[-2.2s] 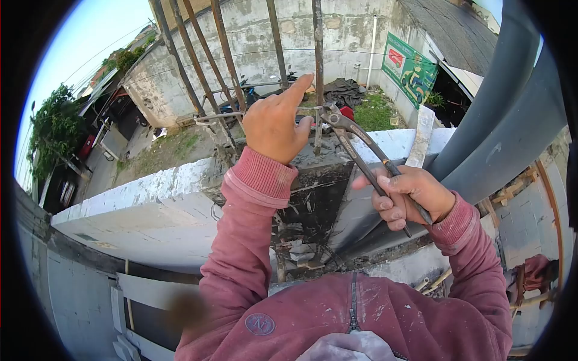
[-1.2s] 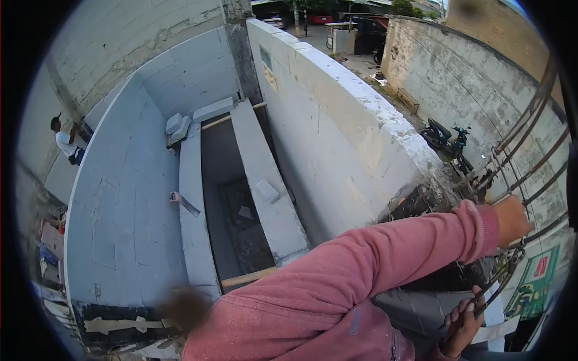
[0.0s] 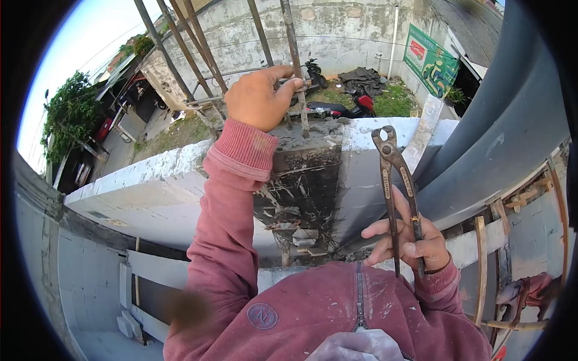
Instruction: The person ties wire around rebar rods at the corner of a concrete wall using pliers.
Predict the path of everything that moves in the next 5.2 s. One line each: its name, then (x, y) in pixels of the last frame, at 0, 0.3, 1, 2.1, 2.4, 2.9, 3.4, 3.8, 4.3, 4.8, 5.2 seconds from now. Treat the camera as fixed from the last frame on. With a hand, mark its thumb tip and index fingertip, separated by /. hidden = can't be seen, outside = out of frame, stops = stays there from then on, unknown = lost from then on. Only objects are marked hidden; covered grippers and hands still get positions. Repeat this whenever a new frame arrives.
long-handled metal pincer pliers: (398, 191) (399, 207) (405, 208) (396, 212) (386, 213) (400, 215) (397, 216) (400, 212) (410, 190) (336, 184) (226, 158)
left hand: (298, 83)/(290, 74) (289, 77)/(291, 72) (287, 27)/(315, 49) (316, 110)/(305, 105) (316, 108)/(302, 108) (294, 114)/(292, 122) (288, 98)/(287, 104) (277, 94)/(274, 100) (289, 154)/(287, 153) (273, 171)/(282, 173) (214, 148)/(229, 134)
right hand: (408, 248)/(390, 187) (409, 263)/(394, 203) (418, 250)/(395, 214) (405, 256)/(389, 210) (393, 253)/(380, 207) (402, 256)/(394, 208) (402, 256)/(393, 208) (412, 251)/(391, 212) (423, 221)/(400, 185) (341, 219)/(335, 175) (221, 175)/(224, 153)

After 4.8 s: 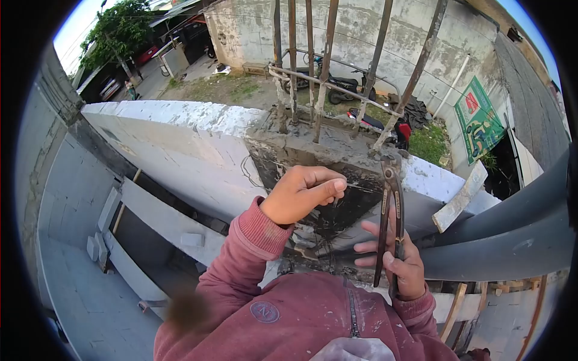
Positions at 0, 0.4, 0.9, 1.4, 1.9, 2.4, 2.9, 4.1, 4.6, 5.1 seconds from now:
long-handled metal pincer pliers: (391, 221) (310, 155) (287, 150) (300, 154) (330, 151) (346, 158) (331, 145) (292, 180) (332, 231) (356, 247)
left hand: (341, 184)/(343, 187) (295, 134)/(315, 125) (283, 115)/(307, 113) (300, 125)/(315, 117) (354, 148)/(352, 153) (341, 122)/(370, 132) (261, 108)/(263, 93) (272, 67)/(263, 53) (313, 89)/(327, 94) (316, 80)/(322, 76)
right hand: (387, 258)/(390, 209) (317, 182)/(305, 146) (288, 147)/(279, 120) (266, 188)/(244, 185) (318, 199)/(311, 213) (351, 191)/(332, 203) (320, 200)/(332, 189) (278, 222)/(289, 180) (318, 266)/(319, 233) (339, 282)/(341, 251)

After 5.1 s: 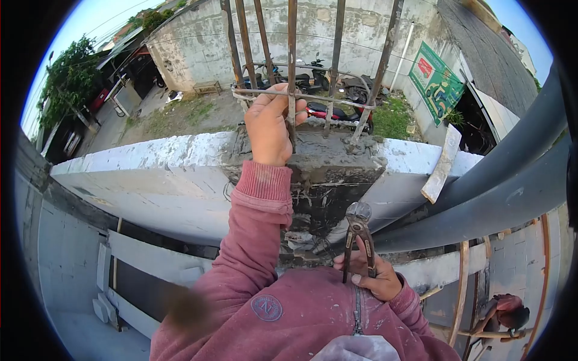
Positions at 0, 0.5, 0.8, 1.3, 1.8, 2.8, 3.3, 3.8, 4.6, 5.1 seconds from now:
long-handled metal pincer pliers: (359, 242) (355, 245) (359, 247) (352, 260) (367, 256) (366, 253) (359, 249) (344, 245) (371, 214) (269, 188)
left hand: (281, 91)/(285, 86) (299, 96)/(309, 101) (305, 101)/(295, 108) (274, 99)/(270, 93) (277, 68)/(278, 65) (318, 109)/(319, 89) (280, 121)/(291, 97) (278, 117)/(275, 100) (318, 191)/(324, 189) (258, 192)/(264, 168)
right hand: (354, 279)/(347, 249) (357, 280)/(346, 251) (359, 281)/(350, 250) (354, 294)/(346, 259) (362, 288)/(356, 259) (364, 289)/(359, 254) (357, 289)/(356, 240) (344, 288)/(340, 238) (348, 258)/(363, 201) (269, 240)/(270, 181)

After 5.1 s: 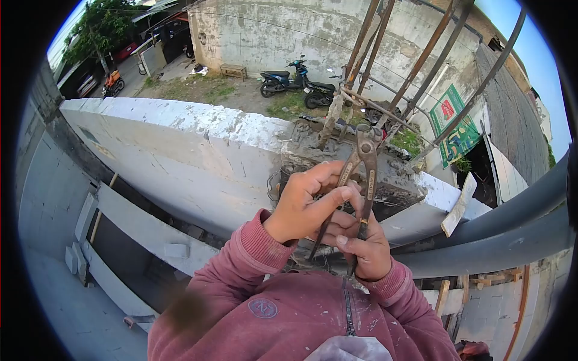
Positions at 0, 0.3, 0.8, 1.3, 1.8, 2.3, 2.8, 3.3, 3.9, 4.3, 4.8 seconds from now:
long-handled metal pincer pliers: (353, 190) (291, 129) (277, 99) (284, 89) (279, 79) (269, 66) (285, 74) (291, 73) (277, 133) (277, 98) (285, 78)
left hand: (345, 191)/(352, 170) (274, 108)/(284, 95) (284, 67)/(300, 62) (285, 64)/(310, 60) (285, 56)/(308, 51) (276, 84)/(284, 62) (272, 95)/(282, 74) (271, 91)/(291, 71) (299, 142)/(294, 116) (291, 99)/(300, 97) (294, 78)/(309, 72)
right hand: (341, 239)/(349, 183) (269, 165)/(281, 128) (240, 123)/(245, 97) (236, 109)/(237, 90) (224, 95)/(209, 85) (248, 81)/(215, 72) (227, 79)/(217, 41) (251, 55)/(214, 42) (244, 146)/(225, 118) (224, 125)/(213, 86) (237, 77)/(238, 54)

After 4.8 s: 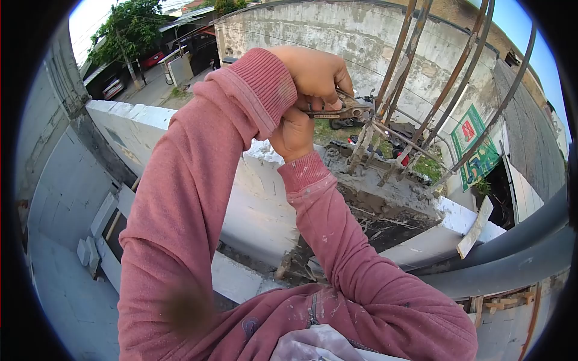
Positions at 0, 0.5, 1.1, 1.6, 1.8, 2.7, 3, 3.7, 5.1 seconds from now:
long-handled metal pincer pliers: (323, 109) (326, 117) (319, 137) (390, 193) (380, 197) (334, 171) (345, 178) (324, 183) (448, 278)
left hand: (332, 110)/(344, 105) (337, 113)/(341, 112) (331, 162)/(324, 148) (403, 174)/(397, 173) (392, 178)/(391, 172) (344, 146)/(338, 150) (336, 126)/(337, 120) (336, 141)/(332, 114) (389, 146)/(384, 141)
right hand: (280, 105)/(281, 84) (299, 102)/(279, 80) (288, 141)/(274, 117) (401, 227)/(379, 223) (383, 236)/(360, 225) (317, 199)/(298, 169) (338, 225)/(317, 169) (334, 236)/(316, 189) (415, 315)/(439, 286)

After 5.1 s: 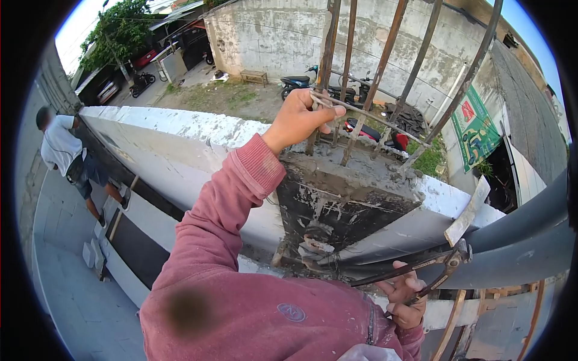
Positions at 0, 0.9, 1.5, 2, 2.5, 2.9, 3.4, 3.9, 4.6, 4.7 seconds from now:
long-handled metal pincer pliers: (424, 273) (430, 268) (427, 276) (505, 161) (467, 211) (474, 208) (426, 88) (410, 84) (414, 89) (419, 98)
left hand: (339, 118)/(333, 114) (335, 74)/(335, 70) (245, 38)/(246, 44) (307, 172)/(322, 148) (416, 125)/(407, 117) (425, 133)/(409, 132) (421, 138)/(406, 135) (420, 140)/(406, 131) (411, 140)/(407, 129) (415, 138)/(406, 131)
right hand: (385, 312)/(410, 282) (388, 308)/(425, 272) (379, 312)/(421, 280) (489, 191)/(492, 174) (446, 238)/(452, 223) (457, 234)/(462, 220) (451, 99)/(432, 80) (438, 87)/(416, 77) (440, 88)/(420, 88) (441, 99)/(426, 102)

